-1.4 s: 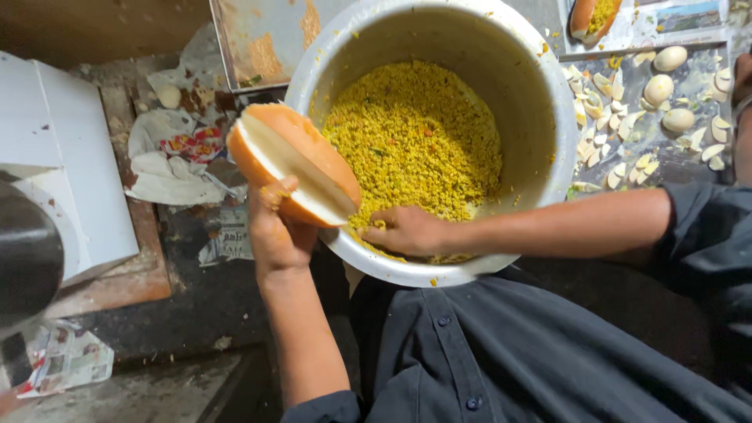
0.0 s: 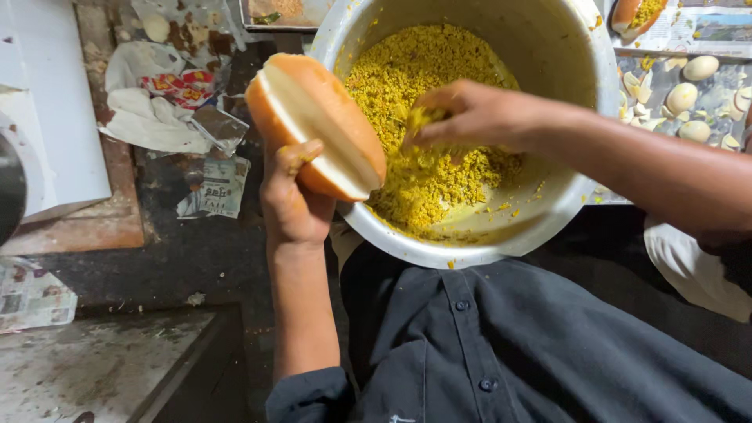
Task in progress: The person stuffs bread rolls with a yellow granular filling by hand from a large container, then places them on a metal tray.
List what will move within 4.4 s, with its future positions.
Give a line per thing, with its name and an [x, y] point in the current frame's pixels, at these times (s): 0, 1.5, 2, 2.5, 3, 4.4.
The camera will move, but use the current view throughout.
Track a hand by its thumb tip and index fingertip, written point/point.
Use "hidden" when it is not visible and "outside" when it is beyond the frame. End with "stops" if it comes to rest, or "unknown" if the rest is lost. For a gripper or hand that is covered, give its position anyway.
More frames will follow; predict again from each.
bread roll with yellow filling: [317, 127] [376, 100] [411, 108] [405, 99] [410, 99] [391, 92]
left hand: [310, 147]/[298, 97] [349, 107]/[361, 97] [416, 117]/[416, 65] [370, 86]/[378, 56] [379, 91]/[384, 53] [352, 102]/[384, 74]
right hand: [412, 146]/[416, 109] [454, 215]/[433, 210] [469, 85]/[445, 36] [452, 143]/[426, 131] [459, 100]/[442, 72] [397, 166]/[383, 55]

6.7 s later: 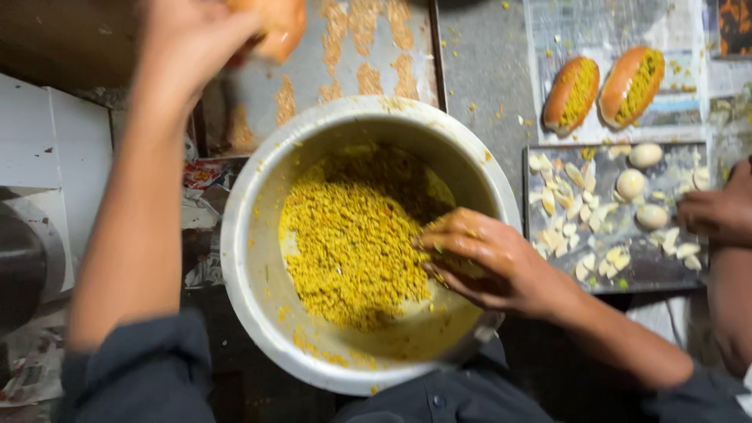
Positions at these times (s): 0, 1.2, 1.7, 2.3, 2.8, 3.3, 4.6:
bread roll with a torn white end: [268, 26] [228, 272] [234, 273] [226, 275] [220, 281] [235, 284] [242, 291]
left hand: [253, 15]/[231, 5] [273, 310]/[180, 280] [276, 303]/[185, 281] [270, 306]/[177, 287] [264, 315]/[173, 288] [272, 323]/[185, 284] [275, 326]/[194, 289]
right hand: [438, 272]/[423, 238] [624, 307]/[648, 288] outside outside outside/[743, 252] [506, 350]/[507, 330] [443, 329]/[434, 313]

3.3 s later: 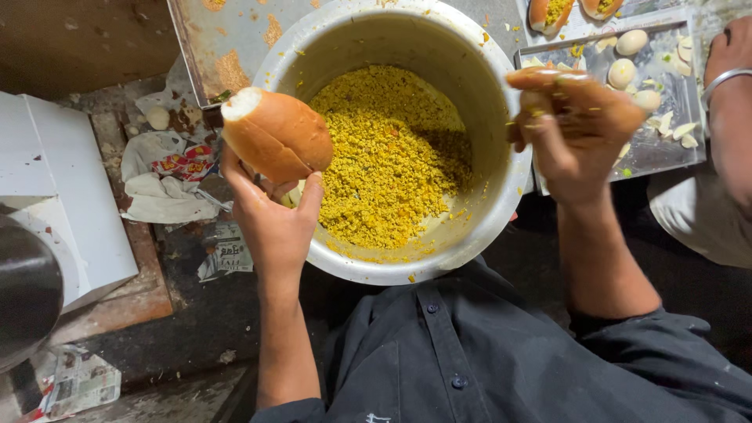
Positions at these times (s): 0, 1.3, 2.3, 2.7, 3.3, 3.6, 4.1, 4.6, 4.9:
bread roll with a torn white end: [277, 134] [285, 139] [286, 138] [290, 137] [366, 149] [372, 149] [359, 149] [355, 166] [347, 173]
left hand: [316, 176]/[233, 134] [319, 179]/[242, 136] [319, 180]/[244, 136] [321, 178]/[248, 134] [380, 196]/[330, 137] [385, 202]/[331, 135] [346, 138]/[337, 105] [309, 147]/[345, 113] [298, 152]/[341, 122]
right hand: [541, 94]/[539, 77] [479, 109]/[468, 95] [462, 125]/[448, 110] [458, 135]/[444, 117] [385, 174]/[373, 99] [386, 177]/[375, 99] [387, 167]/[370, 100] [385, 160]/[361, 114] [374, 171]/[348, 118]

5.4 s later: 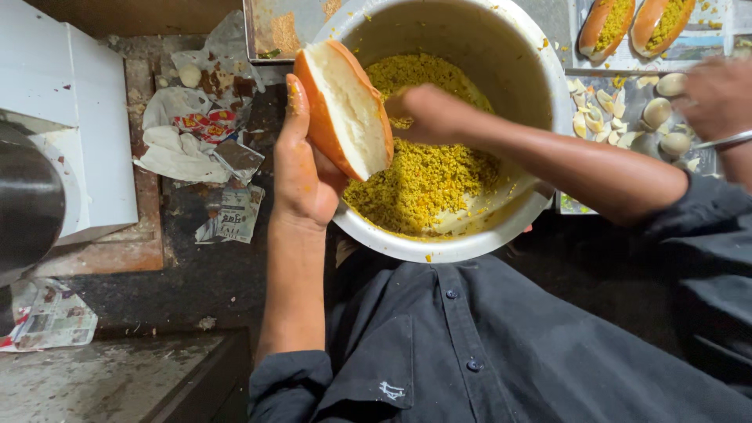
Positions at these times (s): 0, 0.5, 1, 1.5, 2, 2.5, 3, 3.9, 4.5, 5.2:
bread roll with a torn white end: [344, 109] [348, 117] [362, 132] [382, 131] [389, 137] [340, 114] [379, 136] [387, 134] [386, 132] [376, 136]
left hand: [288, 87]/[337, 71] [297, 97]/[330, 74] [319, 110]/[342, 88] [337, 101]/[366, 77] [347, 103]/[384, 91] [293, 90]/[321, 60] [347, 111]/[361, 86] [345, 103]/[374, 83] [332, 108]/[370, 81] [333, 113]/[367, 88]
right hand: [391, 134]/[384, 124] [378, 223]/[381, 224] [437, 59]/[415, 74] [402, 135]/[383, 115] [382, 116]/[369, 100] [409, 228]/[411, 219] [433, 107]/[406, 92] [416, 147]/[398, 143] [388, 108]/[374, 91] [442, 75]/[428, 67]

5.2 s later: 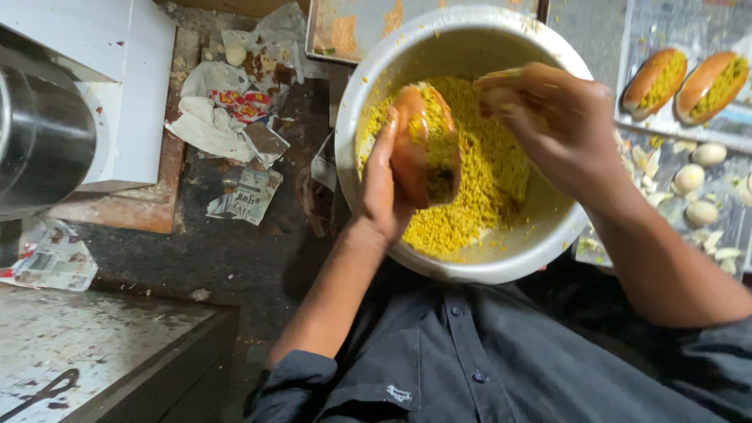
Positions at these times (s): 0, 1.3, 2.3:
bread roll with a torn white end: [424, 145] [431, 135] [416, 127]
left hand: [389, 116]/[423, 97] [393, 109]/[426, 87] [387, 105]/[415, 82]
right hand: [505, 97]/[492, 87] [468, 162]/[456, 147] [409, 172]/[418, 95]

